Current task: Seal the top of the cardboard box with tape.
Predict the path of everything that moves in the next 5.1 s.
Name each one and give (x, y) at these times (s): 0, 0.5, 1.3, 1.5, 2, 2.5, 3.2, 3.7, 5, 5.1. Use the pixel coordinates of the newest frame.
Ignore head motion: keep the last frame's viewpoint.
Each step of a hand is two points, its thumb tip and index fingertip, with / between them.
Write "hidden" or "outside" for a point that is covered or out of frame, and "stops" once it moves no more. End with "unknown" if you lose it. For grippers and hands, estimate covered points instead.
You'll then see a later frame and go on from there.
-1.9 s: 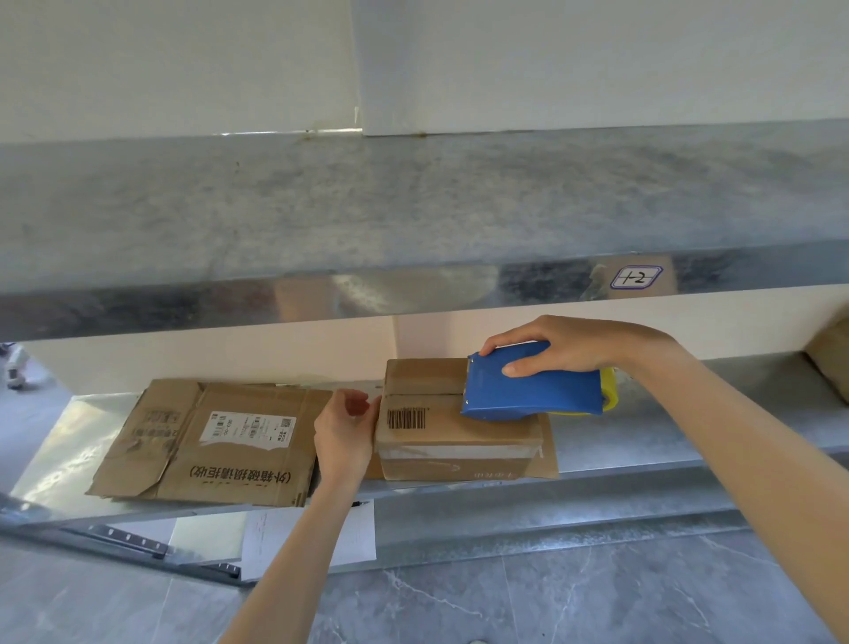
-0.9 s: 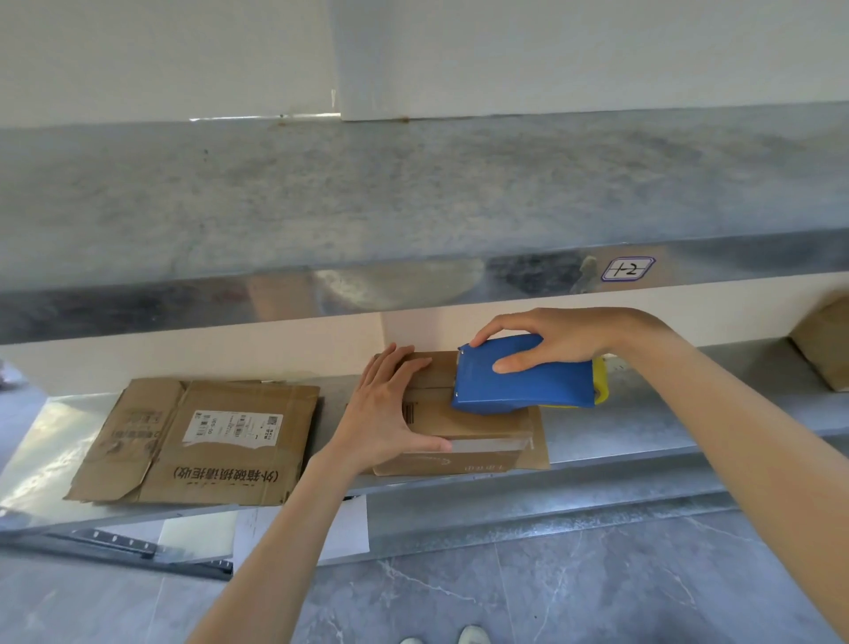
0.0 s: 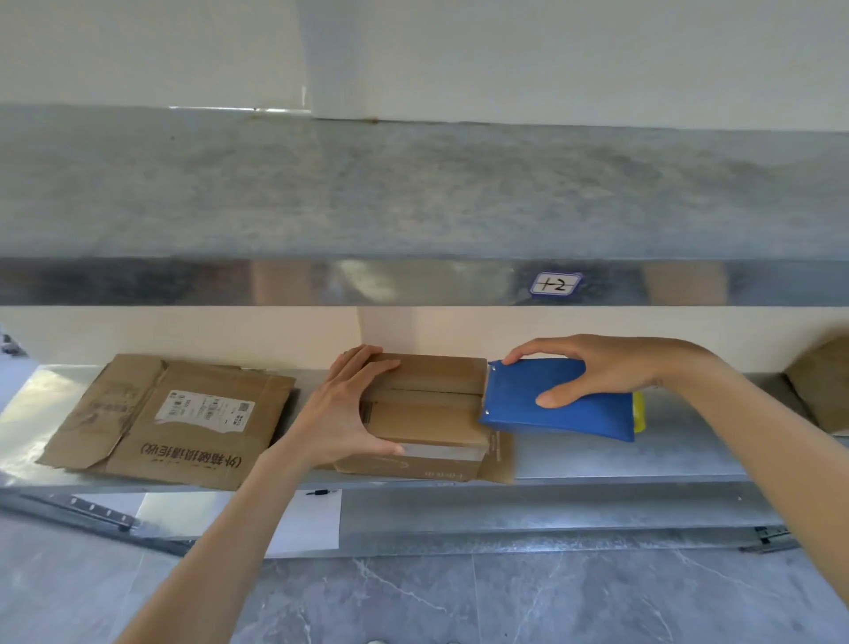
blue tape dispenser: (562, 397) (589, 403) (545, 407) (547, 393) (553, 408) (550, 407) (562, 409) stops
left hand: (405, 449)/(397, 357) (405, 448)/(399, 356) (409, 447)/(398, 359) (408, 447)/(399, 358) (409, 447)/(398, 358) (410, 450)/(397, 358) (412, 448)/(394, 358) (412, 447)/(382, 345) (405, 455)/(360, 343) (404, 454)/(364, 344)
right hand: (535, 401)/(504, 362) (560, 407)/(529, 370) (515, 412)/(495, 377) (526, 396)/(526, 350) (532, 412)/(562, 361) (537, 410)/(553, 368) (408, 388)/(414, 348) (403, 405)/(391, 364) (439, 385)/(481, 337) (436, 385)/(475, 339)

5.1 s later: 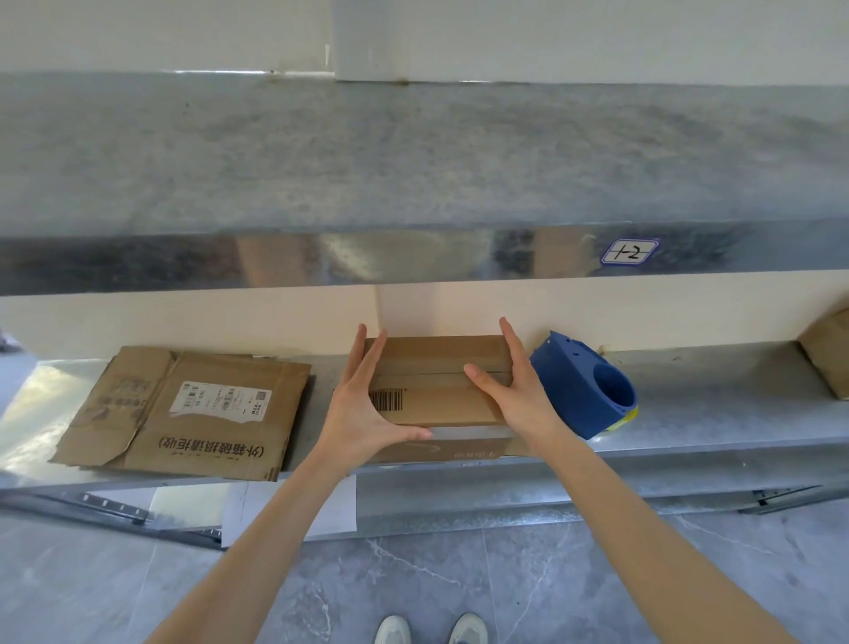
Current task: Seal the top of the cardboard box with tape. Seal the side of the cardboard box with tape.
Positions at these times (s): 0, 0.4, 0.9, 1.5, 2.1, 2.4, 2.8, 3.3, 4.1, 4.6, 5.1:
small brown cardboard box: (439, 393) (439, 393) (439, 393) (439, 393) (437, 381) (424, 376) (418, 388) (428, 396) (448, 401) stops
blue tape dispenser: (584, 386) (584, 386) (584, 386) (584, 386) (584, 386) (584, 386) (584, 386) (584, 386) (587, 381) (589, 371) (610, 404)
left hand: (435, 436)/(387, 327) (436, 424)/(407, 341) (439, 427)/(400, 338) (438, 433)/(388, 337) (408, 423)/(370, 331) (395, 400)/(331, 347) (453, 407)/(370, 392) (472, 412)/(378, 383) (481, 427)/(428, 390) (477, 431)/(431, 392) (522, 399)/(519, 358)
right hand: (464, 365)/(499, 317) (438, 384)/(437, 337) (436, 387)/(422, 346) (451, 376)/(487, 320) (467, 367)/(483, 315) (473, 365)/(475, 323) (464, 375)/(469, 332) (494, 359)/(489, 338) (573, 401)/(558, 344) (570, 379)/(567, 326) (604, 432)/(582, 366)

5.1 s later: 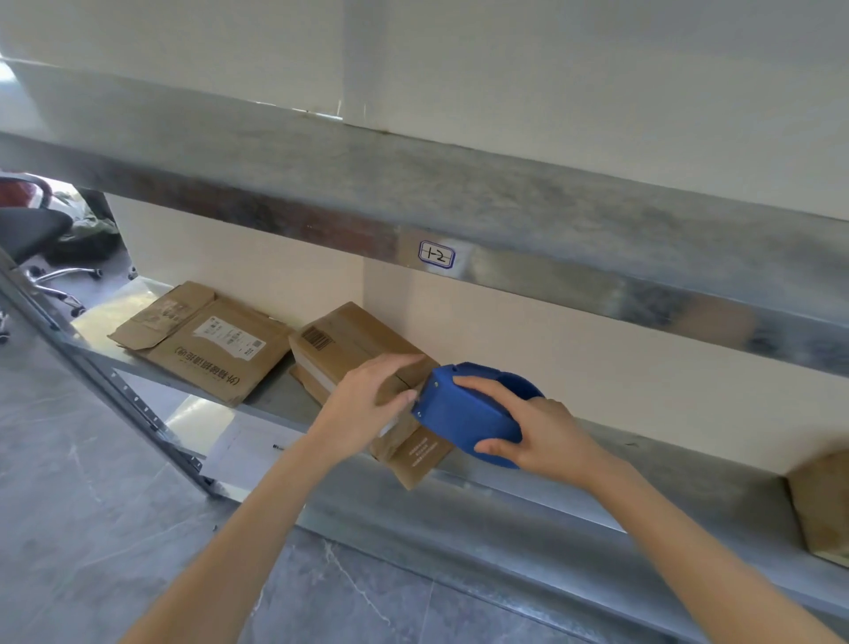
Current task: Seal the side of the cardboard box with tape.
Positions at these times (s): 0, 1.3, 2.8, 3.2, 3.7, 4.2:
blue tape dispenser: (478, 413) (443, 421) (465, 429) (467, 425) (462, 417) (459, 418)
left hand: (412, 387)/(423, 355) (376, 410)/(409, 400) (364, 421)/(381, 398) (368, 413)/(380, 396) (370, 411)/(375, 406) (376, 408)/(378, 399)
right hand: (474, 442)/(464, 373) (443, 457)/(422, 392) (465, 440)/(428, 390) (467, 437)/(433, 387) stops

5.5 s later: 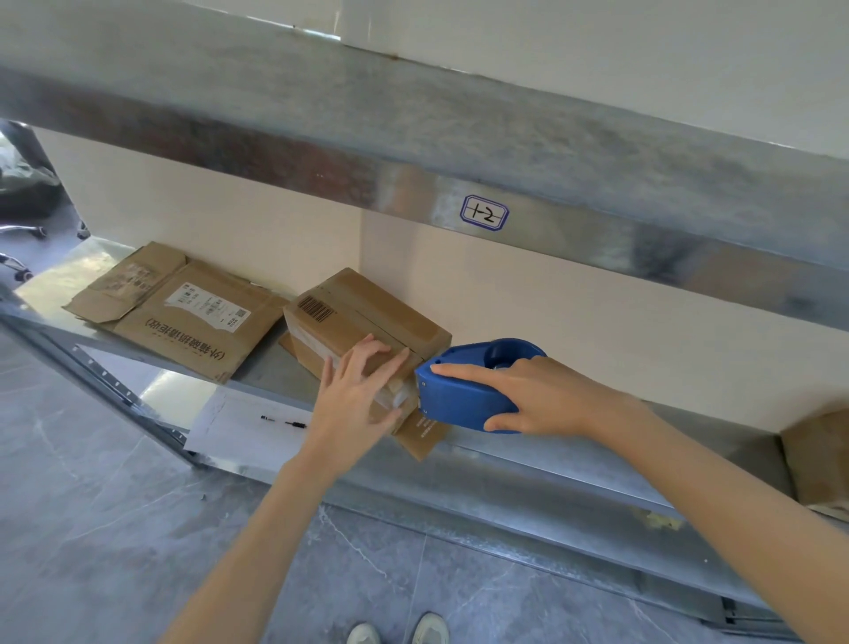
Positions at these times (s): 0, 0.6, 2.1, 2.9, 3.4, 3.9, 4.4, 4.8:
blue tape dispenser: (480, 385) (460, 397) (519, 347) (479, 344) (476, 349) (495, 379) (501, 378) (506, 376)
left hand: (404, 411)/(405, 355) (381, 403)/(381, 374) (379, 406)/(373, 378) (376, 406)/(374, 379) (380, 403)/(375, 376) (375, 404)/(372, 372) (376, 402)/(372, 373) (388, 412)/(376, 373)
right hand: (480, 409)/(438, 350) (459, 414)/(417, 362) (509, 355)/(476, 310) (463, 358)/(433, 310) (451, 355)/(419, 312) (478, 386)/(476, 339) (486, 387)/(491, 344) (472, 368)/(481, 316)

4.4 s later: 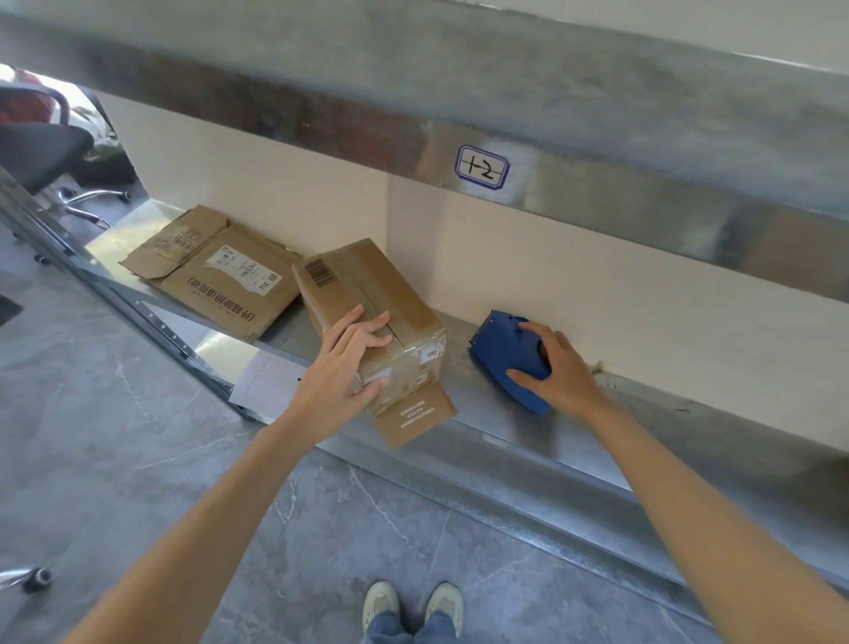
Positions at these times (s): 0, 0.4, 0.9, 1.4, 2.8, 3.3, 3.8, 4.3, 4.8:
left hand: (387, 374)/(385, 345) (398, 385)/(389, 345) (395, 370)/(387, 345) (390, 357)/(387, 345) (347, 368)/(377, 335) (359, 367)/(372, 341) (385, 382)/(373, 336) (387, 376)/(372, 340) (401, 364)/(373, 342)
right hand: (508, 370)/(519, 325) (491, 348)/(506, 294) (411, 353)/(402, 314) (414, 348)/(408, 311) (456, 328)/(418, 304) (438, 324)/(418, 308) (441, 359)/(420, 309) (431, 347)/(422, 313) (406, 356)/(406, 310)

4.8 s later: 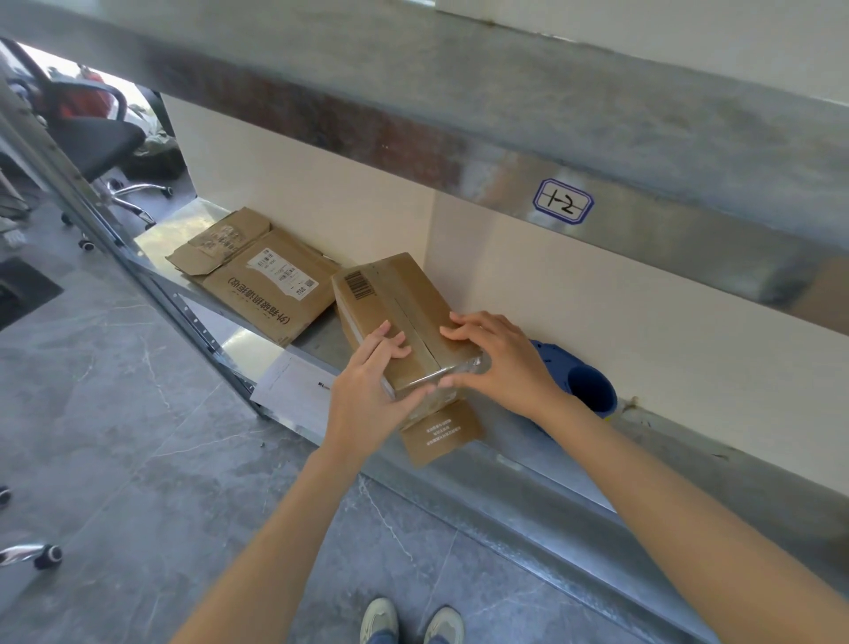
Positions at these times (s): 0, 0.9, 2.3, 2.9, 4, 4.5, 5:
small brown cardboard box: (407, 339) (409, 340) (406, 340) (408, 340) (392, 334) stops
left hand: (437, 383)/(409, 357) (419, 398)/(411, 347) (431, 374)/(409, 356) (408, 371)/(408, 348) (355, 324)/(354, 261) (358, 329)/(344, 280) (357, 334)/(351, 268)
right hand: (440, 375)/(444, 328) (456, 366)/(445, 328) (443, 364)/(442, 324) (458, 346)/(443, 325) (429, 361)/(464, 325) (412, 355)/(484, 315) (408, 372)/(484, 308)

